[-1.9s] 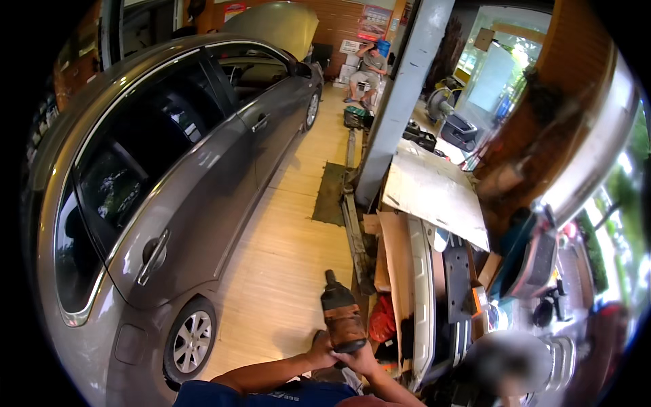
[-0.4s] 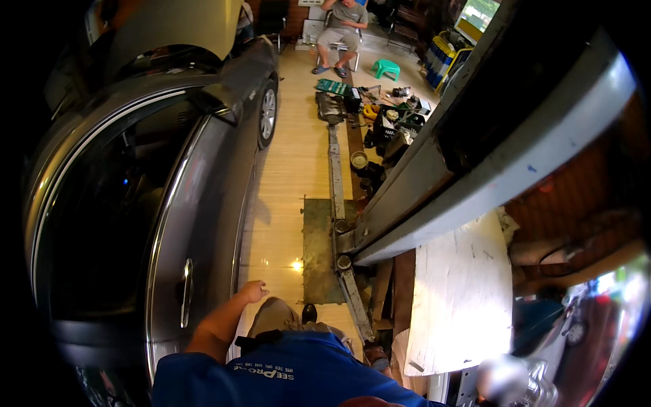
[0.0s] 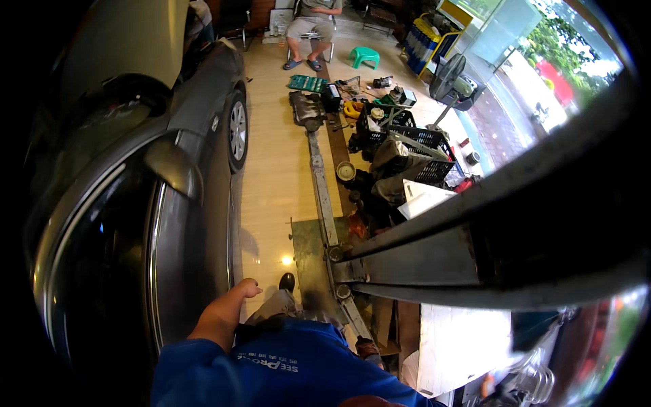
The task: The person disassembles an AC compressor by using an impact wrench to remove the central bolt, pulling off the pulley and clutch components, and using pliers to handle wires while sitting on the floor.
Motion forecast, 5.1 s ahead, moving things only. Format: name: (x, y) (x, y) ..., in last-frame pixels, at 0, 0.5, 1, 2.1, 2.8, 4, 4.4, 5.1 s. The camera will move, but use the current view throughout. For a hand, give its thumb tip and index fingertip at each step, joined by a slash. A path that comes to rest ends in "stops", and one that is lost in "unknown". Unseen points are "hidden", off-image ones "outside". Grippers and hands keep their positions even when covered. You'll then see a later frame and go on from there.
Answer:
orange and black cordless impact wrench: (367, 349) (368, 288) (367, 225) (327, 94) (317, 69) (378, 55) (383, 54) (374, 62)
left hand: (262, 291)/(256, 285) (308, 169)/(304, 166) (262, 146)/(258, 148) (250, 74)/(251, 77) (270, 37)/(268, 39) (367, 19)/(365, 19) (378, 38)/(374, 39) (373, 44)/(371, 45)
right hand: (356, 344)/(358, 342) (346, 288)/(348, 289) (362, 222)/(365, 223) (322, 98)/(327, 100) (306, 67)/(312, 72) (370, 50)/(374, 54) (378, 48)/(380, 51) (376, 59)/(376, 63)

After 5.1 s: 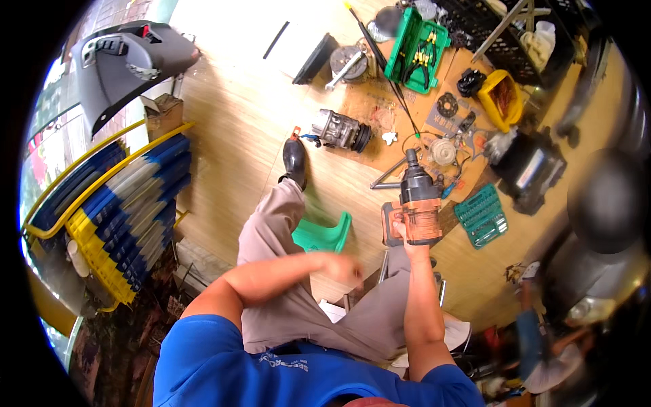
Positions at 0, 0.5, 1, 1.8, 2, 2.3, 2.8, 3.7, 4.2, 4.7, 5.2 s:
orange and black cordless impact wrench: (417, 209) (431, 213) (404, 237) (402, 235) (391, 246) (403, 248) (406, 250) (405, 219) (392, 198) (388, 177) (387, 193)
left hand: (360, 285)/(359, 283) (333, 150)/(327, 140) (324, 125)/(316, 104) (365, 121)/(357, 99) (296, 93)/(288, 83) (304, 126)/(302, 116) (340, 142)/(333, 135) (364, 129)/(356, 104) (330, 155)/(340, 134) (320, 154)/(330, 132) (338, 164)/(351, 143)
right hand: (397, 222)/(403, 206) (410, 222)/(417, 208) (386, 238)/(400, 227) (390, 228)/(392, 229) (373, 237)/(375, 239) (387, 245)/(390, 248) (385, 249)/(392, 248) (392, 214)/(393, 218) (378, 197)/(381, 196) (375, 173)/(380, 173) (376, 190)/(377, 190)

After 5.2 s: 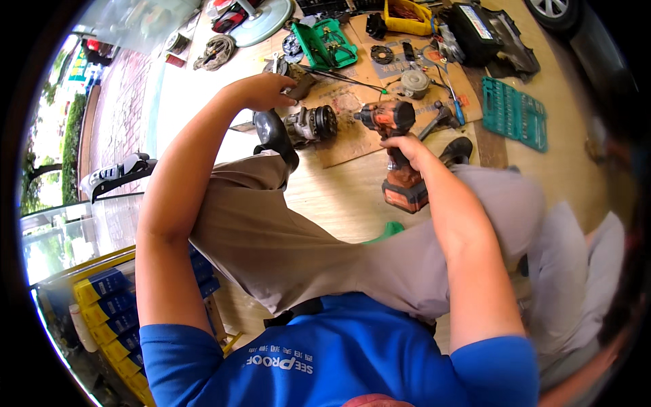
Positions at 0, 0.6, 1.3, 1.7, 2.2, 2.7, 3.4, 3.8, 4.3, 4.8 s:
orange and black cordless impact wrench: (395, 137) (370, 150) (375, 142) (360, 106) (348, 105) (345, 103) stops
left hand: (291, 99)/(294, 82) (289, 118)/(295, 102) (300, 100)/(301, 85) (317, 112)/(313, 103) (308, 118)/(303, 107) (340, 108)/(330, 105) (314, 134)/(312, 111) (293, 135)/(295, 112) (290, 83)/(299, 69) (285, 72)/(295, 61)
right hand: (381, 142)/(385, 144) (365, 154)/(362, 156) (372, 148)/(368, 146) (355, 122)/(352, 115) (341, 122)/(339, 109) (332, 119)/(329, 102) (340, 124)/(331, 103) (339, 129)/(330, 113) (339, 127)/(334, 116) (339, 129)/(328, 110)

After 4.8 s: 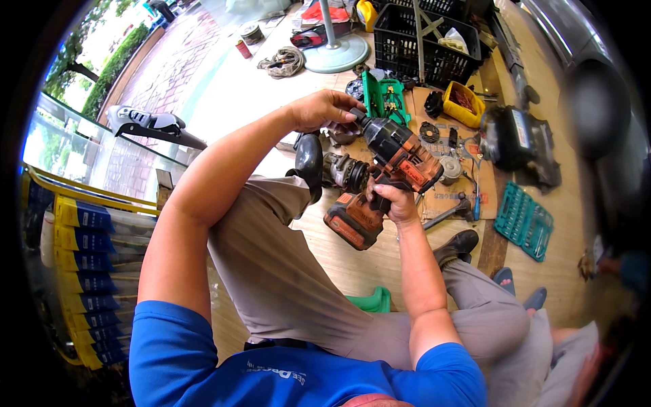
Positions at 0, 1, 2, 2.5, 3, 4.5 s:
orange and black cordless impact wrench: (390, 171) (396, 213) (389, 212) (392, 210) (388, 212) (387, 214)
left hand: (353, 117)/(364, 111) (337, 180)/(351, 160) (365, 168)/(360, 166) (362, 167)/(359, 165) (364, 167)/(359, 166) (367, 172)/(360, 170)
right hand: (379, 189)/(374, 168) (392, 213)/(387, 214) (383, 212)/(380, 213) (385, 211)/(383, 213) (383, 211)/(379, 213) (381, 215)/(378, 215)

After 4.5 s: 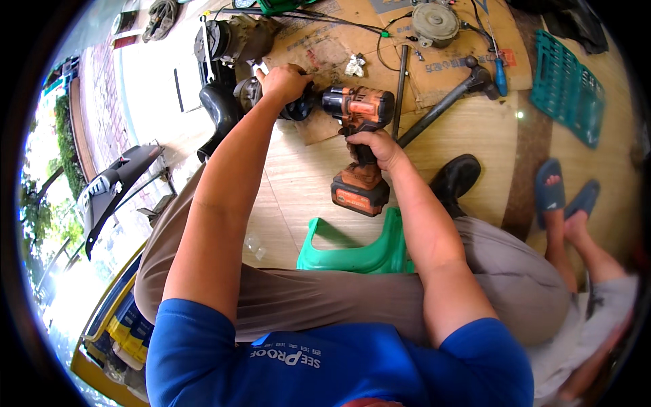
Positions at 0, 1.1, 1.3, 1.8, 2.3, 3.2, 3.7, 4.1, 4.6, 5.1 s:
left hand: (311, 77)/(303, 76) (304, 76)/(297, 72) (299, 71)/(295, 73) (281, 54)/(291, 62) (306, 79)/(299, 69) (301, 77)/(296, 72) (307, 76)/(300, 73) stops

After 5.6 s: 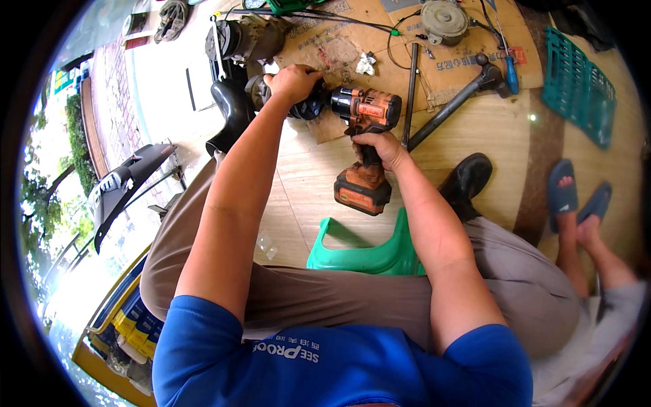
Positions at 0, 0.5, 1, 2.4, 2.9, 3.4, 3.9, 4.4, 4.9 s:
left hand: (322, 75)/(313, 74) (302, 106)/(274, 95) (319, 116)/(279, 87) (317, 75)/(306, 78) (322, 73)/(306, 71) (314, 75)/(309, 75) stops

